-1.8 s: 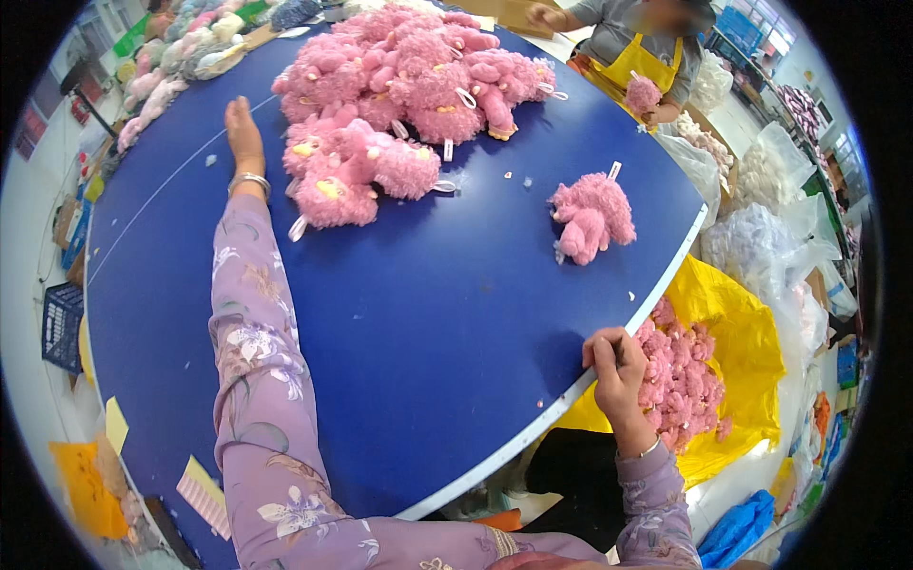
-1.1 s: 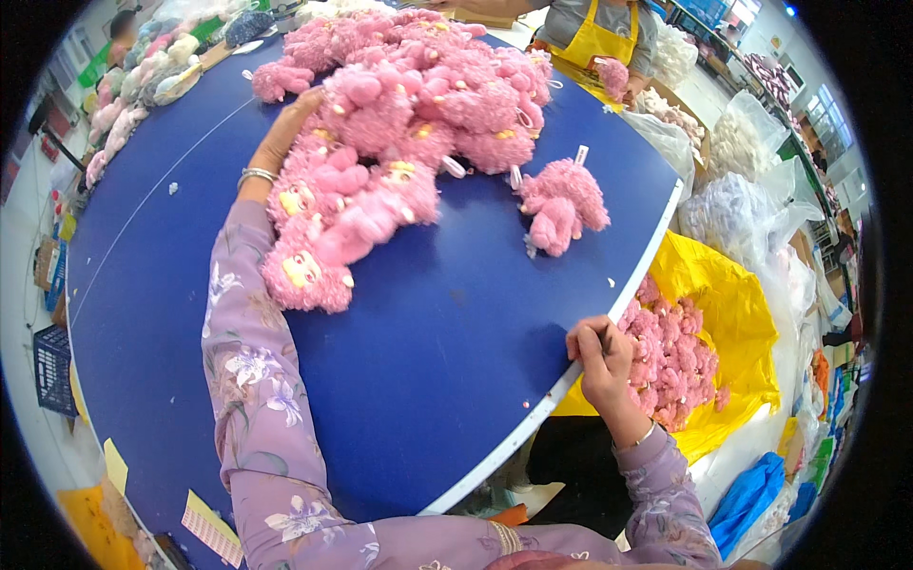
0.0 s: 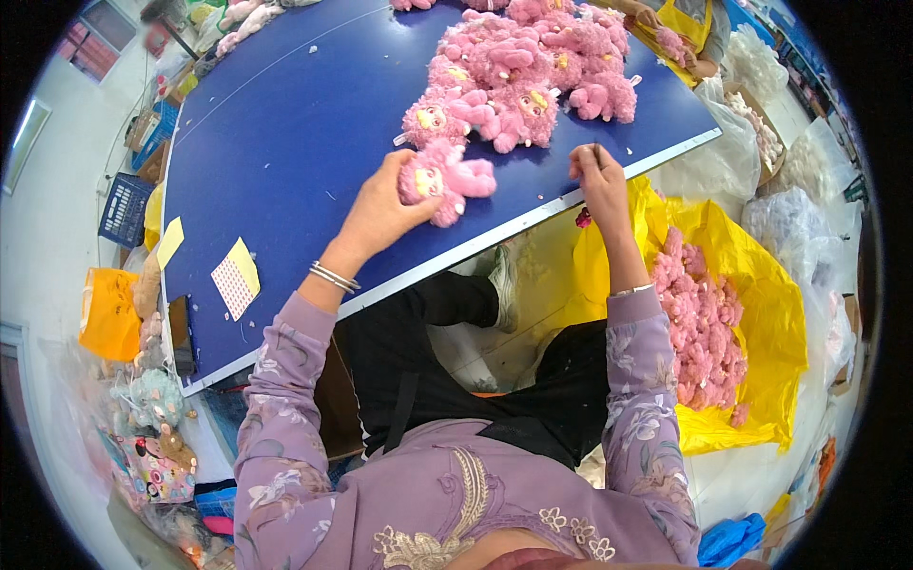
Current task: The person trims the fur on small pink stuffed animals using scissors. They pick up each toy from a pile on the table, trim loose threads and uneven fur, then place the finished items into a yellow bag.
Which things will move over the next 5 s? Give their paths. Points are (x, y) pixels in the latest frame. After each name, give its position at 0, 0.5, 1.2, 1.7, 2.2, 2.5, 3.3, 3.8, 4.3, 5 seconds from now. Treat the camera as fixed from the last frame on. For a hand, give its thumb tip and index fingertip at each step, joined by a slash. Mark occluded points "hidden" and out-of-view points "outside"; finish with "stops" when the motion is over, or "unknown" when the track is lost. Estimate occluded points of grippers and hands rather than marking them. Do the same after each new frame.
small scissors with red cord: (596, 157) (600, 168) (602, 183) (593, 187) (627, 196) (586, 183) (597, 186) (605, 188) (717, 207) (589, 171)
pink plush toy: (445, 181) (535, 187) (544, 210) (534, 215) (834, 308) hidden hidden hidden hidden hidden
pink plush toy: (445, 114) (445, 114) (445, 114) (445, 114) (452, 116) (492, 146) (646, 196) (544, 200) (777, 221) hidden
pink plush toy: (521, 114) (521, 114) (521, 114) (521, 114) (521, 114) (521, 114) (521, 114) (521, 114) (521, 114) (562, 151)
left hand: (440, 199)/(411, 158) (530, 218)/(506, 164) (469, 142)/(479, 153) (522, 220)/(531, 185) (458, 145)/(442, 104) (482, 164)/(474, 122) (498, 143)/(505, 155) (514, 156)/(523, 157) (498, 132)/(496, 130) (542, 144)/(520, 123)
right hand: (580, 149)/(570, 161) (569, 170)/(566, 169) (568, 177)/(573, 185) (561, 184)/(567, 187) (629, 172)/(604, 175) (564, 177)/(556, 188) (607, 183)/(598, 181) (573, 179)/(576, 178) (723, 176)/(685, 154) (576, 162)/(578, 172)

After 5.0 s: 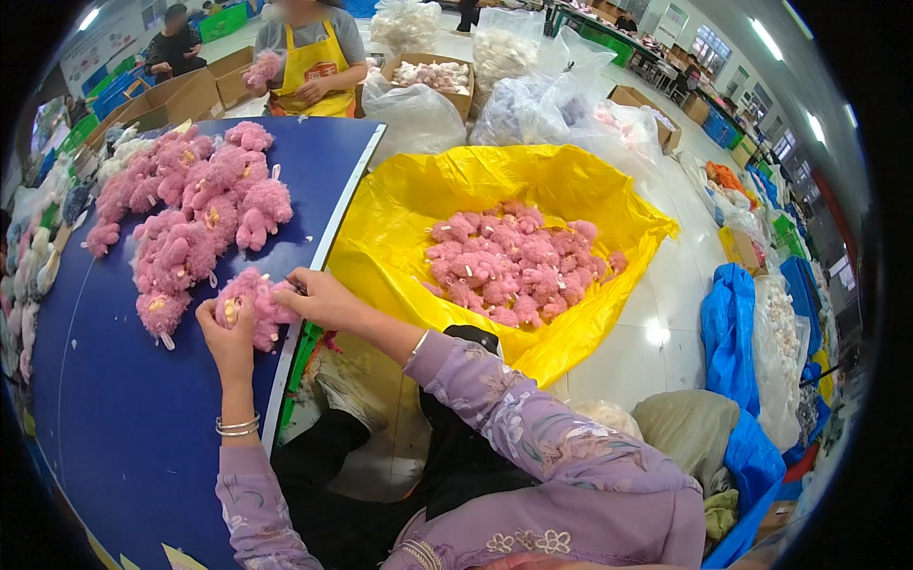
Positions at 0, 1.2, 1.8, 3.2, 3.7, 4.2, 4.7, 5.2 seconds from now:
small scissors with red cord: (295, 286) (290, 272) hidden (312, 267) (316, 266) (331, 249) (334, 258) (342, 243)
pink plush toy: (254, 306) (293, 330) (286, 354) (247, 355) (250, 351) (254, 338) (252, 352) (552, 252)
left hand: (249, 302)/(225, 299) (214, 330)/(225, 317) (255, 353)/(243, 314) (309, 415)/(303, 404) (342, 397)/(335, 394) (336, 422)/(338, 407) (268, 333)/(265, 315) (185, 318)/(158, 297)
right hand: (279, 294)/(292, 293) (289, 274)/(296, 277) (268, 324)/(275, 316) (293, 287)/(302, 290) (297, 282)/(302, 284) (305, 267)/(308, 269) (311, 272)/(311, 272) (327, 247)/(319, 264)

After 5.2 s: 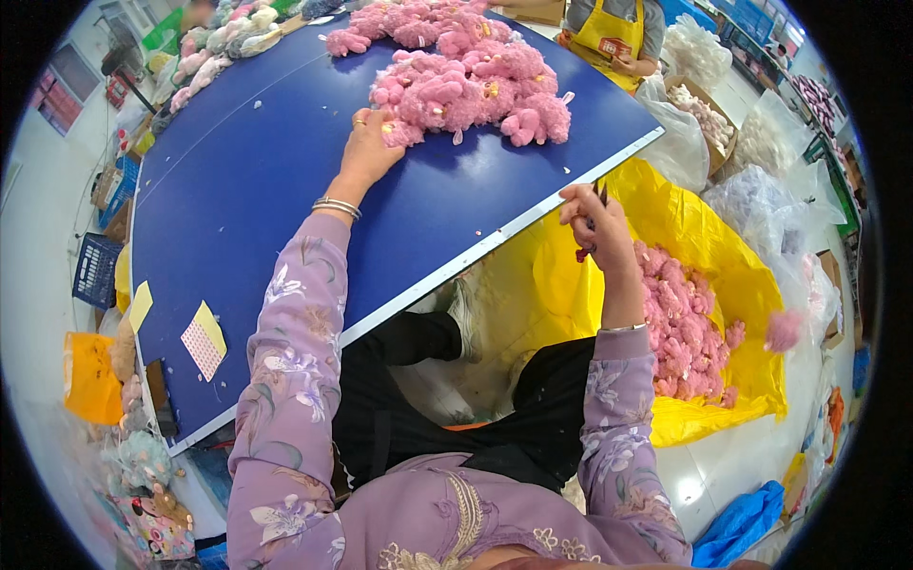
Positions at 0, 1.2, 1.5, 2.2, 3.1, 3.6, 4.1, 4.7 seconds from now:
small scissors with red cord: (599, 195) (563, 202) (555, 206) (595, 188) (553, 222) (570, 198) (548, 208) (564, 208)
pink plush toy: (397, 128) (490, 251) (485, 234) (522, 208) hidden hidden hidden hidden
pink plush toy: hidden (518, 174) (518, 174) hidden (514, 161) (502, 187) (486, 217) (518, 213)
left hand: (401, 148)/(387, 115) (411, 188)/(429, 184) (421, 193)/(453, 195) (467, 220)/(479, 198) (502, 164)/(513, 153) (499, 197)/(495, 181) (468, 184)/(461, 184) (409, 158)/(411, 192)
right hand: (586, 188)/(567, 195) (519, 209)/(518, 210) (519, 206)/(525, 203) (584, 183)/(568, 178) (562, 183)/(538, 193) (542, 189)/(539, 194) (517, 205)/(518, 208) (542, 207)/(543, 208)

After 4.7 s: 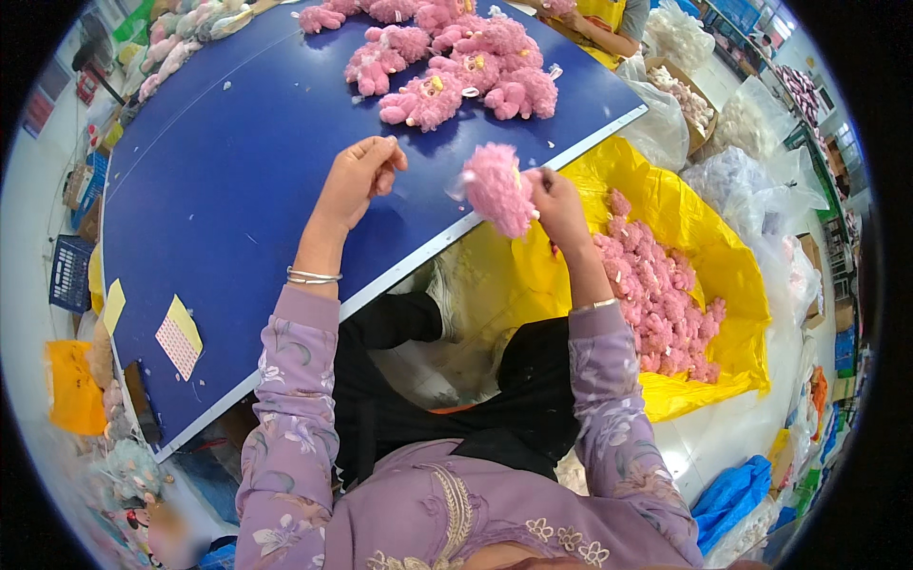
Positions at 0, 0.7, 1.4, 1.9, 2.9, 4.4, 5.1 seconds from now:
small scissors with red cord: (546, 182) (564, 177) (562, 172) (495, 198) hidden (593, 172) (528, 179)
pink plush toy: (422, 100) (422, 100) (440, 104) (455, 155) (596, 174) (800, 240) hidden
pink plush toy: (369, 66) (369, 66) (369, 66) (369, 66) (369, 66) (370, 64) (442, 141)
left hand: (385, 132)/(387, 167) (461, 182)/(471, 168) (446, 126)/(443, 123) (444, 156)/(475, 162) (429, 145)/(447, 145) (393, 101)/(392, 96) (434, 161)/(431, 143)
right hand: (524, 181)/(525, 182) (537, 170)/(532, 171) (537, 168)/(531, 170) (459, 215)/(478, 162) (564, 158)/(555, 156) (588, 160)/(568, 163) (502, 177)/(500, 177)

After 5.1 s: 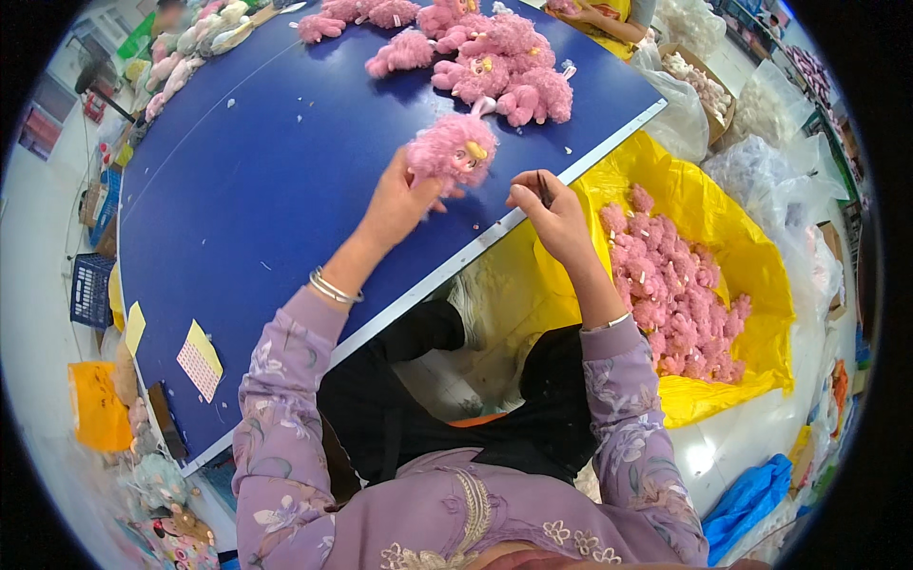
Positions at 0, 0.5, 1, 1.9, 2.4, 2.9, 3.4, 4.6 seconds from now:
small scissors with red cord: (544, 190) (504, 204) (551, 187) (567, 180) (567, 199) (572, 209) hidden (580, 182)
pink plush toy: (451, 154) (454, 171) (486, 176) (499, 201) (492, 202) (504, 226) (587, 180) hidden
pink plush toy: (535, 97) (535, 97) (535, 97) (535, 97) (535, 97) (535, 97) (535, 97) (350, 133)
left hand: (443, 175)/(440, 155) (466, 190)/(469, 171) (493, 214)/(472, 174) (444, 171)/(461, 170) (497, 231)/(483, 190) (503, 243)/(498, 208) (489, 164)/(506, 173) (374, 170)/(374, 201)
right hand: (516, 189)/(514, 188) (476, 209)/(477, 192) (538, 168)/(525, 183) (541, 180)/(550, 185) (533, 194)/(537, 174) (538, 206)/(535, 193) (625, 174)/(601, 172) (557, 184)/(553, 192)

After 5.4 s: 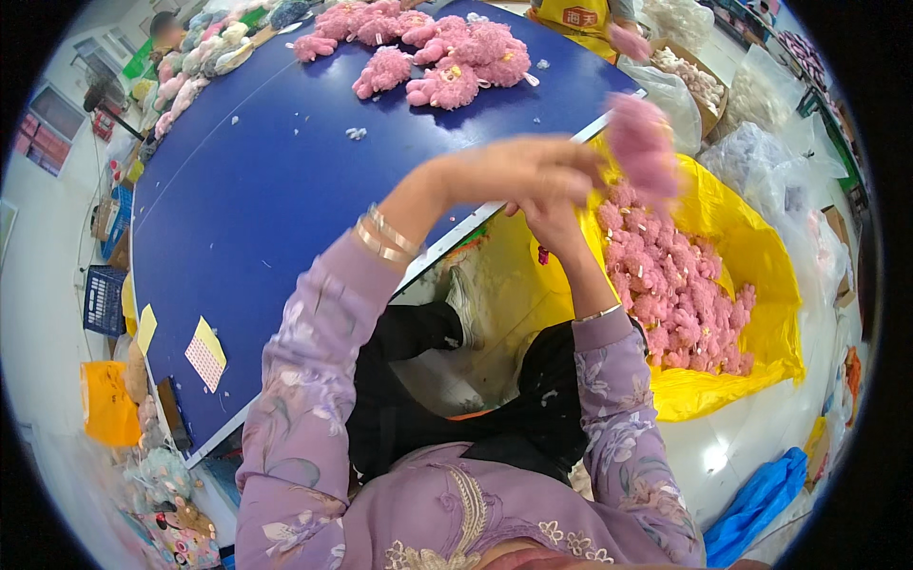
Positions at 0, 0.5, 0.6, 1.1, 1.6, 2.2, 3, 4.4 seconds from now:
small scissors with red cord: (540, 180) (533, 185) (526, 184) (503, 173) (511, 171) (525, 197) (541, 200) (538, 170)
pink plush toy: (444, 87) (451, 82) (451, 84) (420, 88) (410, 187) (497, 248) (486, 224) (380, 125)
left hand: (568, 168)/(571, 176) (433, 85)/(418, 73) (438, 95)/(429, 87) (394, 81)/(406, 80) (394, 149)/(396, 141) (483, 219)/(482, 215) (486, 209)/(485, 207) (369, 136)/(362, 154)
right hand: (519, 190)/(511, 196) (517, 181)/(511, 194) (517, 182)/(512, 196) (500, 179)/(498, 186) (502, 177)/(494, 186) (492, 224)/(491, 209) (518, 213)/(505, 199) (525, 169)/(514, 178)

